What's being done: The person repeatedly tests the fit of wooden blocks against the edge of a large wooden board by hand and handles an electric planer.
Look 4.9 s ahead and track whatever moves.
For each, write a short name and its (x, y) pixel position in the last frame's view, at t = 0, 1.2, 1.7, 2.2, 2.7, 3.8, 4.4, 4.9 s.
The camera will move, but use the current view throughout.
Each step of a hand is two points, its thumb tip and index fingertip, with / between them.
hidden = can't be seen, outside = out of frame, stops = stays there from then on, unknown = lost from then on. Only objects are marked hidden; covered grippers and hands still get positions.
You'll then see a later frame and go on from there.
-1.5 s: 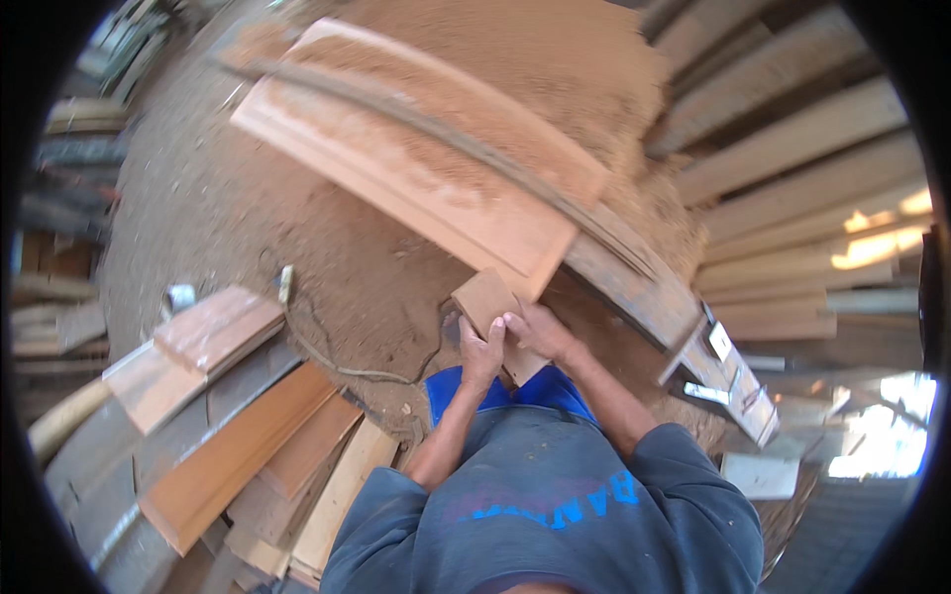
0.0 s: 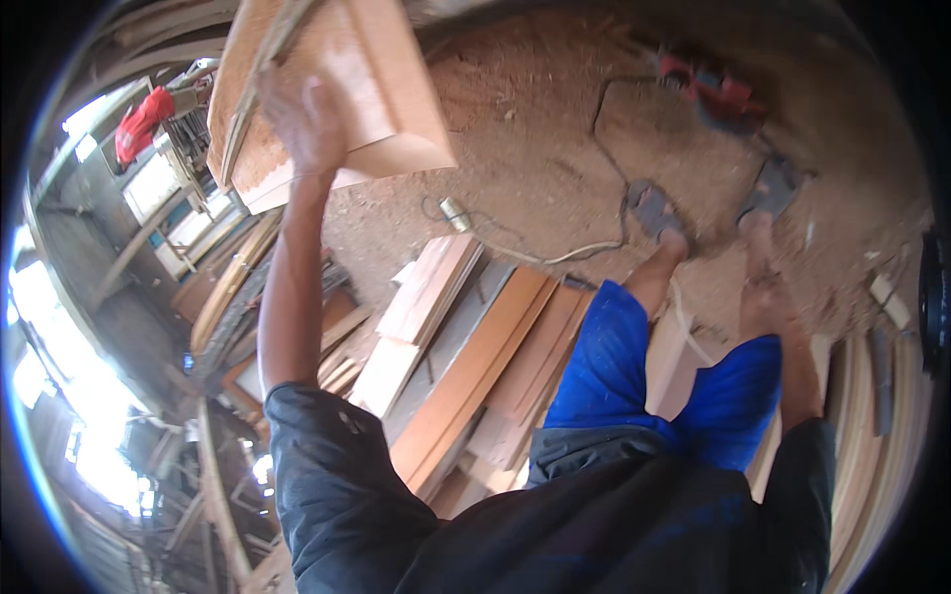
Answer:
red electric planer: (713, 94) (713, 94) (689, 90) (664, 141) (578, 156) (451, 193) (378, 189) (329, 199)
left hand: (317, 78)/(264, 64) (296, 108)/(260, 87) (313, 99)/(294, 68) (342, 81)/(309, 54) (383, 122)/(339, 138) (551, 213)/(529, 194) (469, 200)/(464, 195) (389, 205)/(389, 195)
right hand: (747, 279)/(755, 269) (723, 150)/(729, 116) (706, 118)/(709, 88) (665, 175)/(654, 126) (598, 209)/(598, 148) (465, 280)/(517, 196) (364, 277)/(428, 202) (325, 248)/(367, 199)

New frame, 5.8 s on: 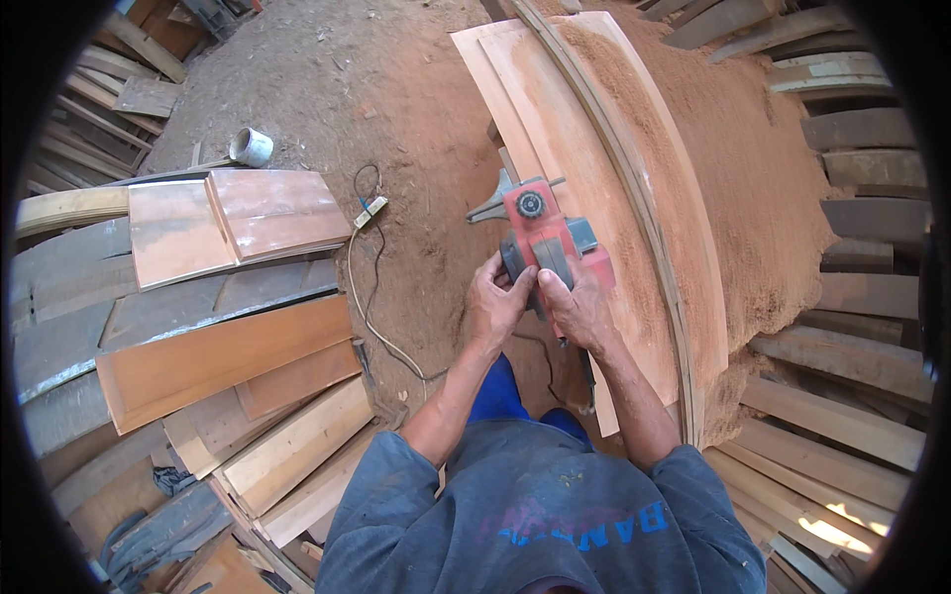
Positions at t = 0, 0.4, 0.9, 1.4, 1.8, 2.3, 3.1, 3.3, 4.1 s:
red electric planer: (545, 238) (526, 192) (510, 150) (483, 94) (461, 48) (441, 136) (563, 427) (555, 432) hidden
left hand: (532, 269)/(516, 250) (516, 222)/(501, 206) (497, 177)/(483, 168) (473, 116)/(464, 115) (445, 65)/(442, 74) (428, 161)/(417, 162) (528, 235)/(529, 234) (515, 221)/(510, 216) (534, 219)/(522, 200)
right hand: (541, 273)/(548, 276) (520, 215)/(531, 228) (496, 160)/(511, 179) (466, 92)/(486, 114) (441, 39)/(451, 52) (422, 152)/(438, 146) (550, 406)/(564, 400) (558, 402)/(570, 401) (538, 403)/(544, 405)

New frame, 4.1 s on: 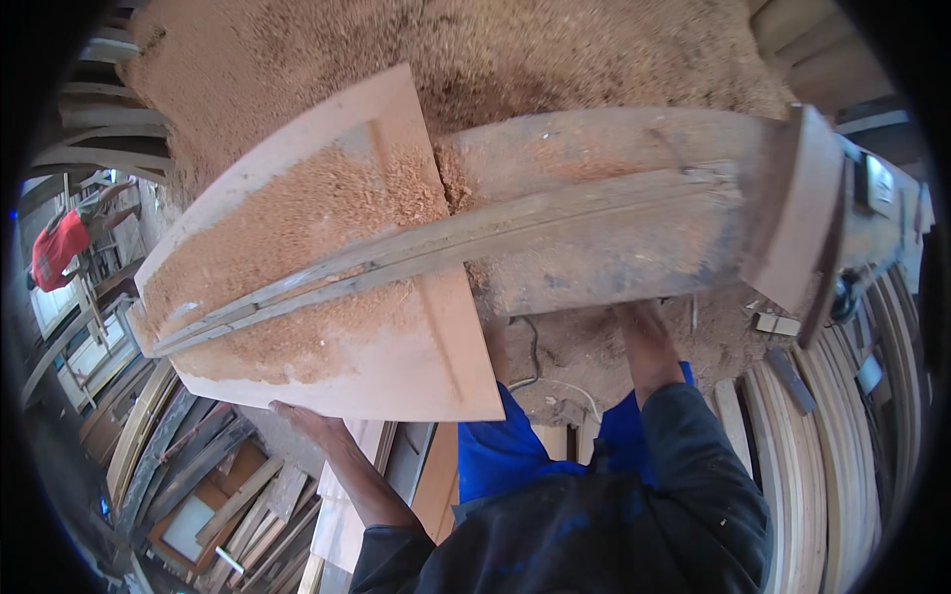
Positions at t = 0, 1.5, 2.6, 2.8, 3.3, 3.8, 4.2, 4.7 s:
small rectangular wooden block: (796, 211) (360, 406) (248, 387) (217, 399) (294, 392) (536, 345) (496, 353) (514, 338)
left hand: (271, 394)/(274, 375) (345, 432)/(339, 405) (234, 392)/(248, 376) (214, 389)/(226, 377) (268, 398)/(278, 383) (478, 396)/(469, 380) (426, 405)/(429, 380) (446, 400)/(449, 372)
right hand: (594, 281)/(605, 267) (316, 412)/(291, 365) (243, 270)/(237, 237) (244, 274)/(238, 241) (229, 281)/(231, 240) (214, 293)/(211, 244) stops

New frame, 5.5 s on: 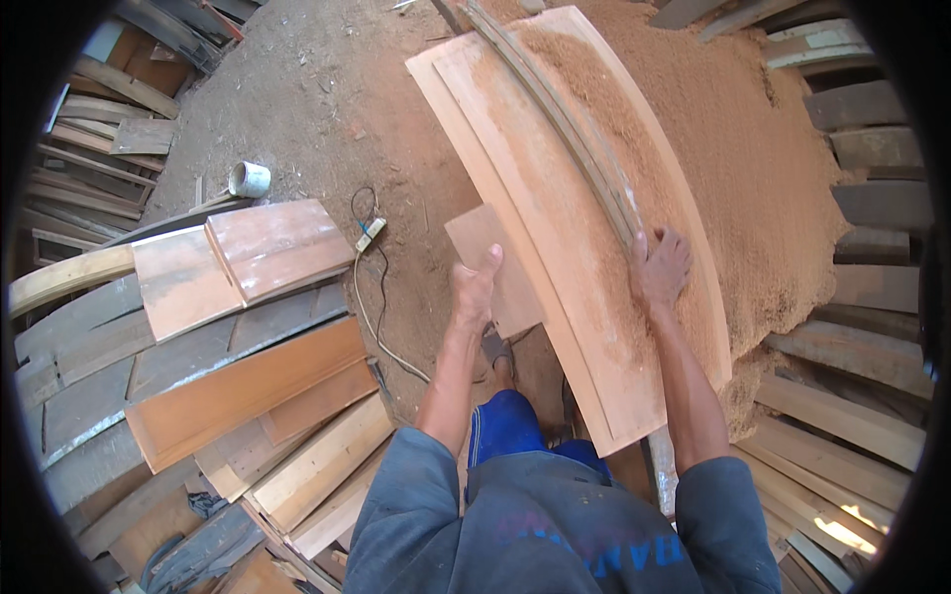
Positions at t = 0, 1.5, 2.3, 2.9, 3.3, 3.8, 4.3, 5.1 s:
small rectangular wooden block: (495, 272) (573, 441) (597, 469) (682, 486) (685, 502) stops
red electric planer: (581, 404) (581, 404) (581, 404) (581, 404) (581, 404) (582, 419) (584, 435) (557, 467)
left hand: (495, 246)/(494, 240) (581, 432)/(561, 413) (578, 474)/(570, 446) (582, 384)/(582, 379) (580, 400)/(580, 397) (588, 423)/(590, 417) (589, 427)/(591, 426) (543, 486)/(526, 463)
right hand: (639, 238)/(660, 232) (635, 219)/(660, 213) (587, 472)/(590, 459) (676, 493)/(676, 491) (605, 497)/(606, 493) (566, 400)/(585, 385) (584, 415)/(607, 399) (560, 505)/(559, 486)

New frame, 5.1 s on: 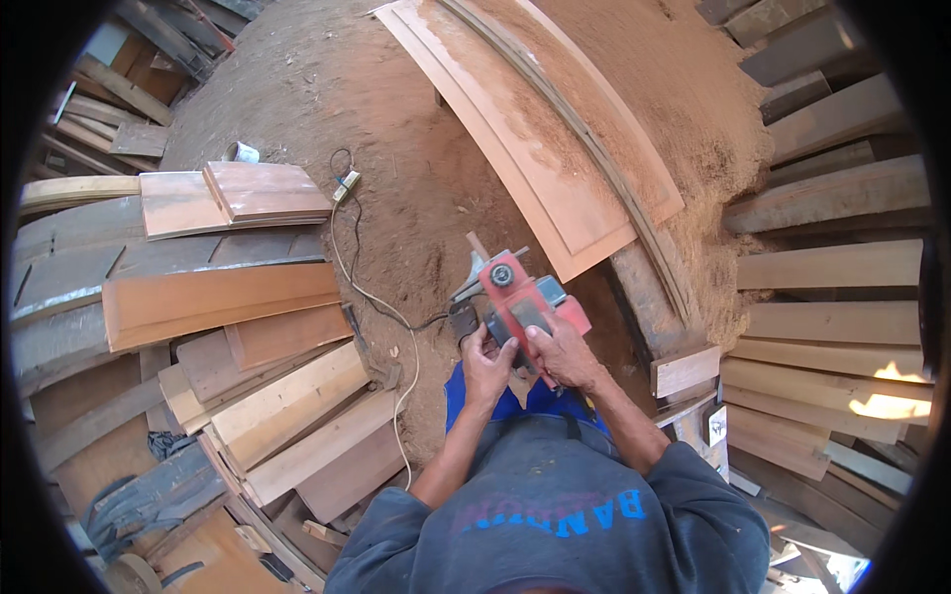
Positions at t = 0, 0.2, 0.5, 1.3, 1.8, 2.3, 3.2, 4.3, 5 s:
red electric planer: (522, 306) (563, 297) (575, 295) (527, 223) (506, 188) (551, 272) (492, 170) (407, 54) (375, 19)
left hand: (512, 339)/(491, 323) (547, 328)/(526, 309) (560, 324)/(548, 307) (517, 256)/(504, 238) (497, 224)/(485, 205) (545, 310)/(526, 287) (485, 203)/(475, 189) (398, 72)/(396, 69) (354, 26)/(357, 28)
right hand: (528, 331)/(527, 323) (565, 324)/(561, 323) (582, 319)/(582, 324) (526, 246)/(536, 251) (511, 209)/(516, 222) (555, 307)/(562, 306) (487, 186)/(503, 197) (388, 45)/(410, 65) (353, 10)/(355, 15)

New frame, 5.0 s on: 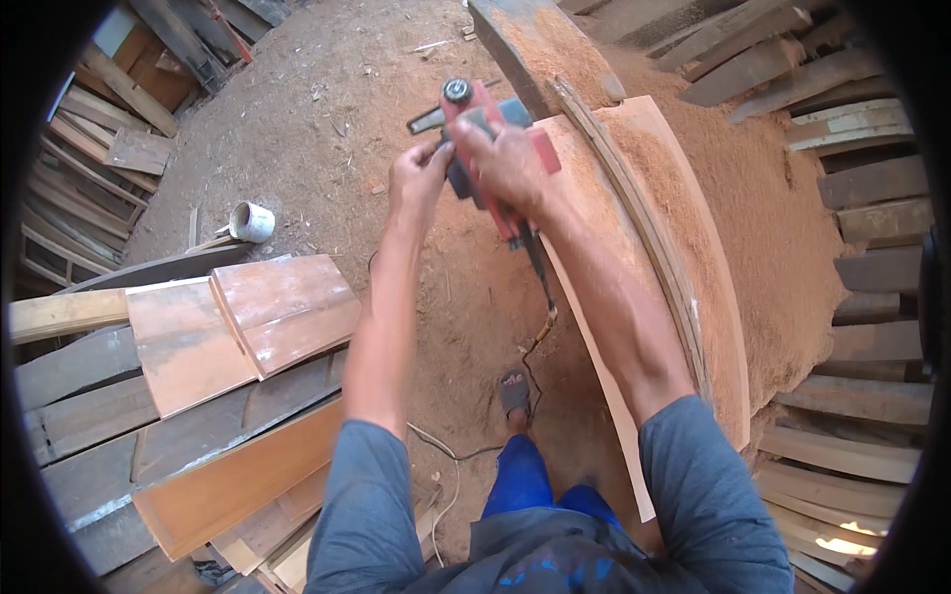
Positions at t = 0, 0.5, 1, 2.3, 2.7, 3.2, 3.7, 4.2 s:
small rectangular wooden block: (708, 546) (708, 546) (708, 546) (708, 546) (703, 542) (694, 507) (604, 468) (595, 432)
red electric planer: (487, 144) (541, 415) (610, 504) (637, 502) (637, 502) hidden hidden hidden
left hand: (455, 152)/(454, 149) (481, 378)/(480, 380) (568, 338)/(555, 327) (554, 325)/(543, 313) (615, 533)/(610, 531) (664, 514)/(660, 483) (600, 459)/(590, 436) (591, 419)/(574, 398)
right hand: (470, 144)/(467, 144) (523, 439)/(529, 435) (579, 489)/(590, 471) (631, 525)/(628, 520) (682, 535)/(698, 544) (657, 531)/(693, 503) (685, 386)/(706, 364) (683, 383)/(705, 362)

